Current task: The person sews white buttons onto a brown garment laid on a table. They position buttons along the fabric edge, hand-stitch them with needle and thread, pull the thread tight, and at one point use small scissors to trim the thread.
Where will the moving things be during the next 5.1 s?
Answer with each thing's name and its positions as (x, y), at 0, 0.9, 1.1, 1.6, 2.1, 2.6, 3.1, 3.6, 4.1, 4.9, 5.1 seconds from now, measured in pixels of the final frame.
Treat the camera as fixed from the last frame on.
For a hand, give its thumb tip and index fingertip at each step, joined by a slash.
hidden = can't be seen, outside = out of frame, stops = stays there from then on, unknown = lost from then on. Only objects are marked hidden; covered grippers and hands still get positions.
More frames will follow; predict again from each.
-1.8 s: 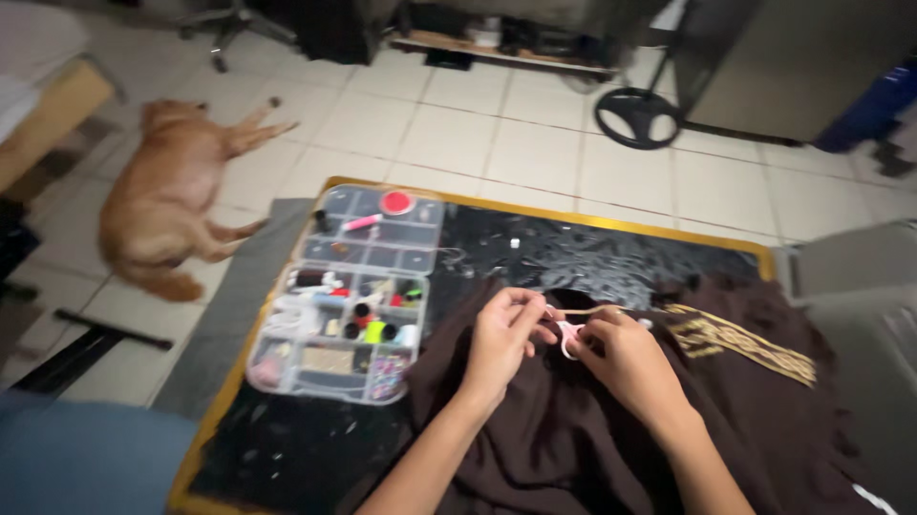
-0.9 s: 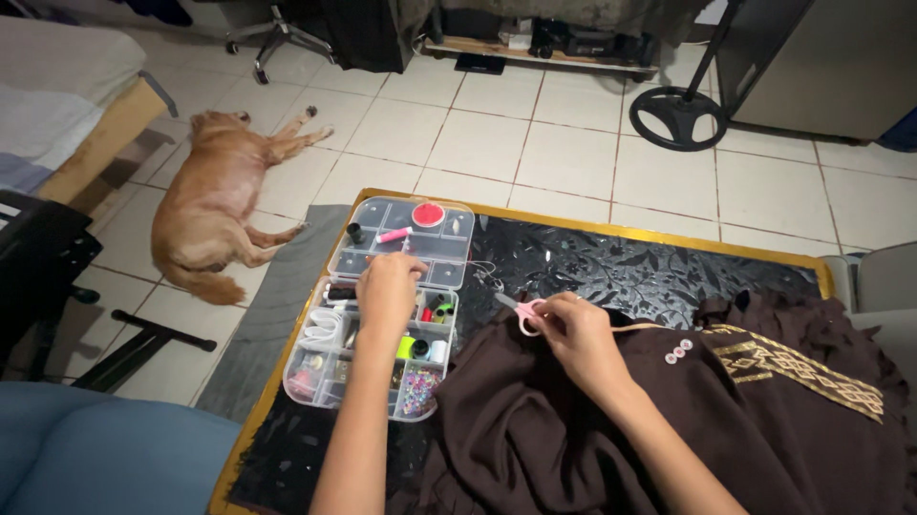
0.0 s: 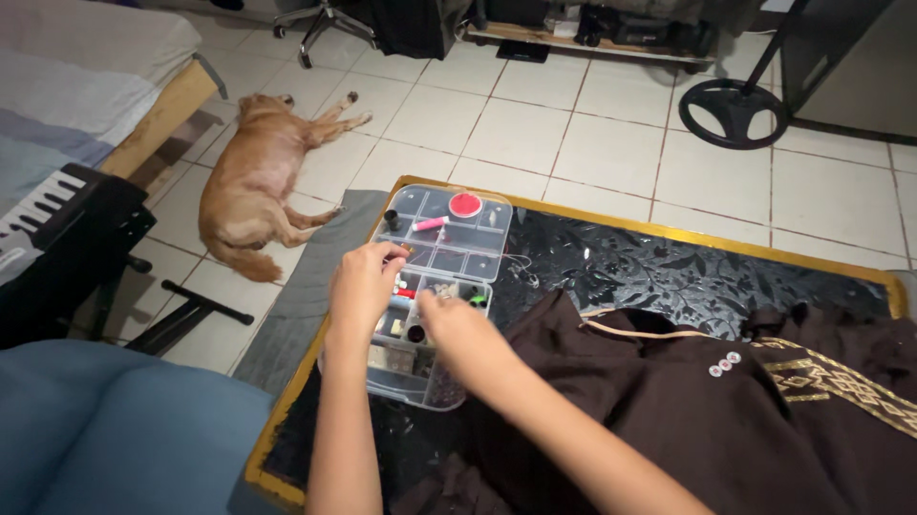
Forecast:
needle with red thread: (410, 253) hidden hidden hidden (544, 262) (579, 287) (660, 341) (732, 388) (837, 445) outside outside
left hand: (403, 258)/(404, 252) (479, 222)/(482, 219) (477, 230)/(484, 223) (494, 232)/(490, 227) (540, 261)/(541, 255) (571, 279)/(576, 283) (631, 323)/(630, 333) (653, 362)/(648, 367) (628, 407)/(618, 403) (595, 471)/(584, 469) (630, 501)/(618, 490)
right hand: (432, 328)/(432, 312) (471, 329)/(469, 315) (484, 331)/(481, 319) (531, 307)/(528, 300) (542, 271)/(544, 236) (587, 293)/(579, 289) (716, 333)/(706, 326) outside outside outside outside

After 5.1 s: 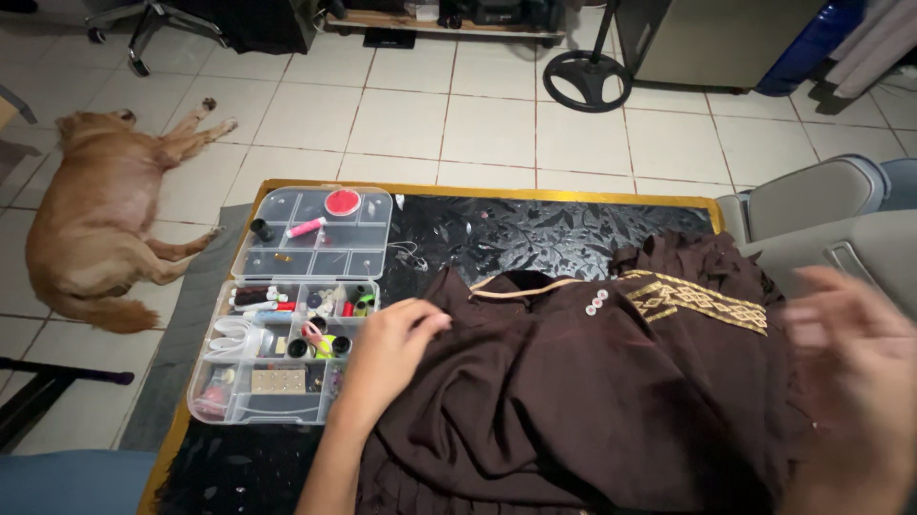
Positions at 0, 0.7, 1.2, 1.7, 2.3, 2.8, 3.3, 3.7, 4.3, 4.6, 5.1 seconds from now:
needle with red thread: (502, 328) (563, 318) (603, 372) (596, 343) (589, 315) (542, 319) (562, 320) (625, 325) (621, 328) (636, 337) (652, 343)
small white button: hidden hidden hidden hidden hidden hidden hidden (576, 325) (587, 327) (599, 338) (617, 369)
left hand: (444, 320)/(442, 321) (526, 310)/(516, 308) (575, 366)/(565, 364) (382, 310)/(373, 317) (319, 273)/(321, 277) (318, 284)/(308, 284) (371, 273)/(366, 271) (571, 325)/(566, 318) (585, 329)/(575, 321) (578, 339)/(570, 325) (621, 378)/(592, 339)
right hand: (817, 305)/(799, 289) (591, 346)/(583, 347) (657, 386)/(644, 386) (746, 301)/(727, 296) (616, 302)/(602, 298) (560, 306)/(549, 306) (580, 304)/(569, 302) (642, 315)/(633, 317) (625, 332)/(629, 322) (642, 342)/(644, 334) (659, 349)/(662, 341)

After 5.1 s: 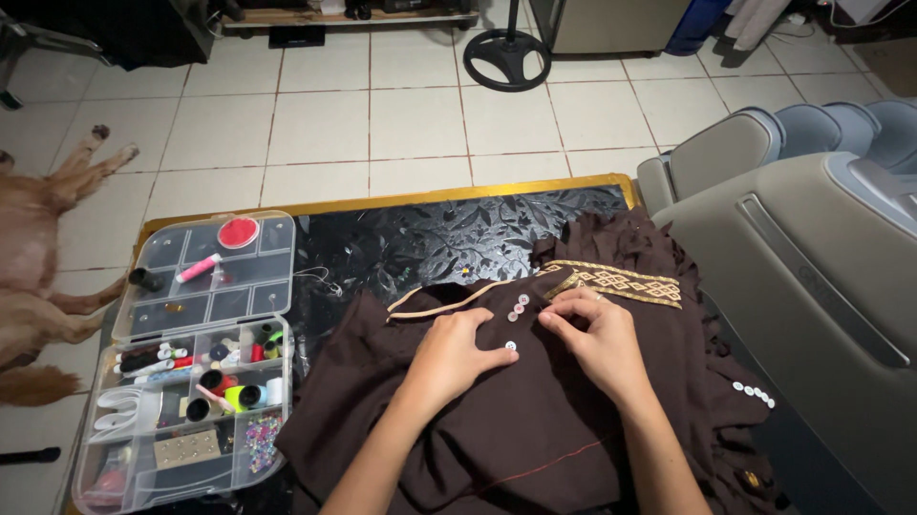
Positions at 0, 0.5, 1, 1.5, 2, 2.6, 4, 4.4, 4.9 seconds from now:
brown garment with gold trim: (523, 389) (523, 389) (528, 398) (543, 399) (549, 398) (556, 403) (578, 396) stops
needle with red thread: (540, 315) (542, 318) (543, 323) (558, 323) (563, 324) (570, 327) (618, 356) stops
small white button: (510, 346) (508, 325) (530, 341) (546, 337) (538, 327) (542, 333) (563, 348) stops
left hand: (512, 355)/(486, 320) (511, 330)/(494, 308) (521, 337)/(508, 315) (546, 336)/(530, 312) (547, 342)/(541, 313) (537, 343)/(549, 328) (559, 352)/(586, 329) (557, 350)/(583, 328) (556, 354)/(577, 337)
right hand: (546, 320)/(550, 311) (546, 322)/(551, 313) (548, 326)/(552, 318) (562, 328)/(567, 320) (568, 327)/(571, 319) (575, 331)/(576, 325) (569, 330)/(558, 327) (570, 333)/(563, 334) (569, 338)/(555, 340)

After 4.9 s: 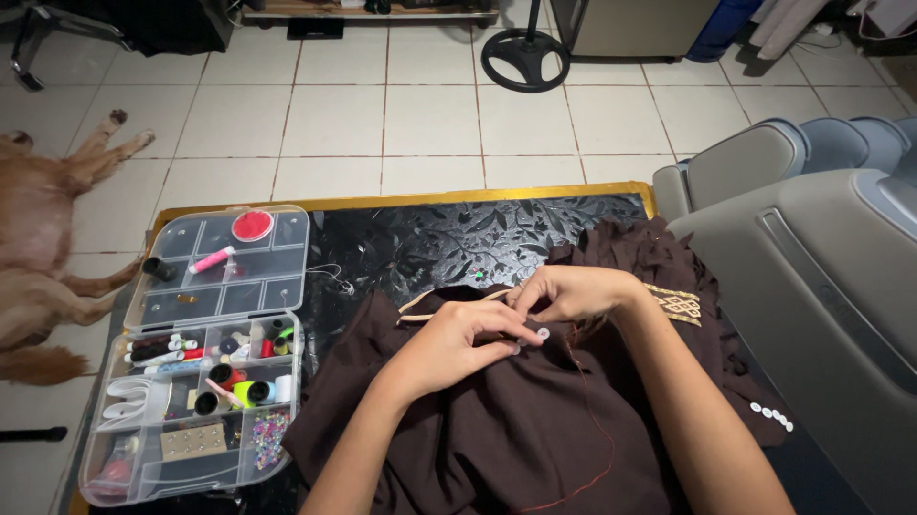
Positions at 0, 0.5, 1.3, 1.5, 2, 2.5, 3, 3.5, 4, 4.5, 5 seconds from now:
brown garment with gold trim: (534, 401) (533, 399) (532, 391) (524, 399) (516, 415) (516, 434) (520, 445) (518, 461) (516, 465) stops
needle with red thread: (576, 363) (577, 361) (579, 358) (574, 365) (569, 382) (570, 402) (572, 410) (570, 431) (570, 434) (569, 440) (565, 440)
small white button: (516, 349) (516, 349) (520, 344) (513, 352) (502, 374) (504, 395) (506, 405) (504, 419) (504, 426) stops
left hand: (512, 353)/(534, 337) (511, 350)/(532, 334) (515, 344)/(529, 334) (507, 358)/(521, 342) (499, 381)/(515, 362) (500, 404)/(517, 384) (504, 414)/(521, 394) (500, 427)/(515, 406) (501, 434)/(516, 413) (500, 440)/(517, 419) (494, 442)/(511, 418)
right hand: (532, 337)/(517, 339) (531, 336)/(513, 339) (530, 341)/(510, 341) (524, 348)/(503, 346) (516, 368)/(495, 367) (514, 386)/(499, 386) (521, 400)/(491, 397) (519, 412)/(492, 408) (520, 413)/(487, 404) (515, 419)/(488, 410) (511, 419)/(487, 412)

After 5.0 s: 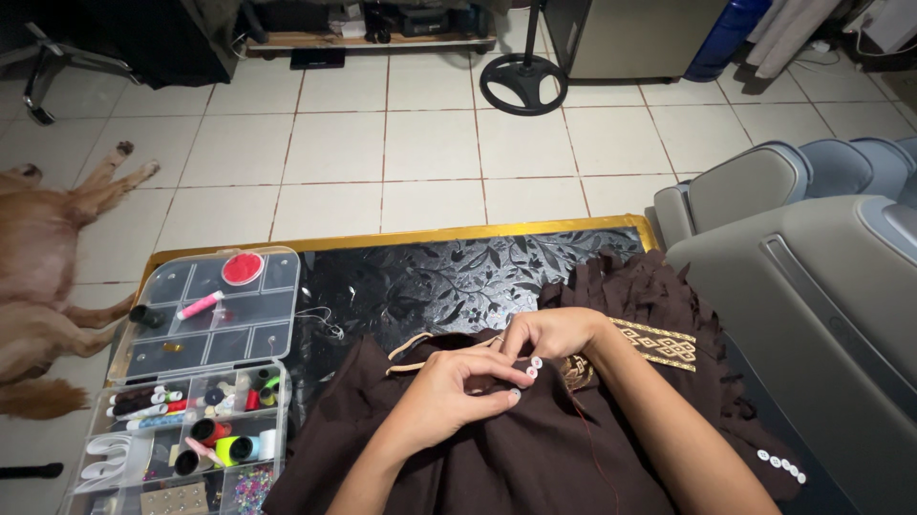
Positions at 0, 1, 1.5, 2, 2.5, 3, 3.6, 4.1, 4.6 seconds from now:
brown garment with gold trim: (527, 432) (524, 433) (526, 440) (525, 443) (528, 446) (526, 448) (534, 440) (544, 414) (552, 391)
needle with red thread: (576, 406) (573, 407) (575, 413) (578, 413) (579, 417) (579, 418) (582, 404) (531, 356) (580, 357)
small white button: (516, 393) (509, 393) (514, 398) (514, 404) (513, 410) (511, 411) (520, 385) (531, 352) (541, 320)
left hand: (510, 401)/(524, 381) (507, 399)/(517, 385) (510, 407)/(520, 391) (509, 413)/(522, 395) (509, 419)/(521, 399) (507, 419)/(519, 399) (516, 394)/(525, 375) (529, 359)/(539, 340) (540, 329)/(548, 310)
right hand: (524, 389)/(502, 385) (519, 387)/(499, 386) (525, 393)/(499, 388) (524, 393)/(499, 390) (518, 398)/(501, 396) (518, 402)/(499, 390) (518, 331)/(508, 322) (538, 362)/(535, 352) (616, 362)/(610, 363)

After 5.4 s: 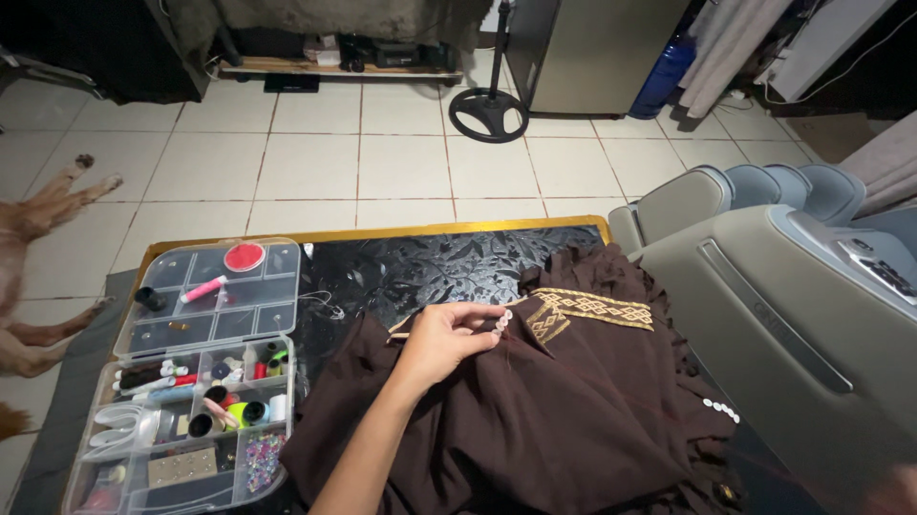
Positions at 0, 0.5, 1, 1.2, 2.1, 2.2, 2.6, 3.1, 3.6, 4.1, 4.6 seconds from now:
brown garment with gold trim: (509, 401) (508, 398) (498, 386) (495, 380) (491, 361) stops
needle with red thread: (616, 396) (599, 374) (582, 351) (491, 294) (461, 273) (458, 274) (453, 270) (453, 269) (447, 274) (474, 320) (478, 332)
small white button: (496, 333) (492, 328) (487, 320) (479, 303) (447, 282) (447, 282) (444, 279) (444, 277) (444, 279) (459, 270) (464, 279)
left hand: (494, 340)/(502, 314) (489, 336)/(495, 306) (487, 325)/(496, 302) (476, 307)/(484, 285) (446, 289)/(457, 265) (445, 289)/(456, 265) (441, 287)/(450, 262) (442, 282)/(451, 258) (446, 282)/(449, 253) (456, 280)/(465, 260) (457, 291)/(470, 268)

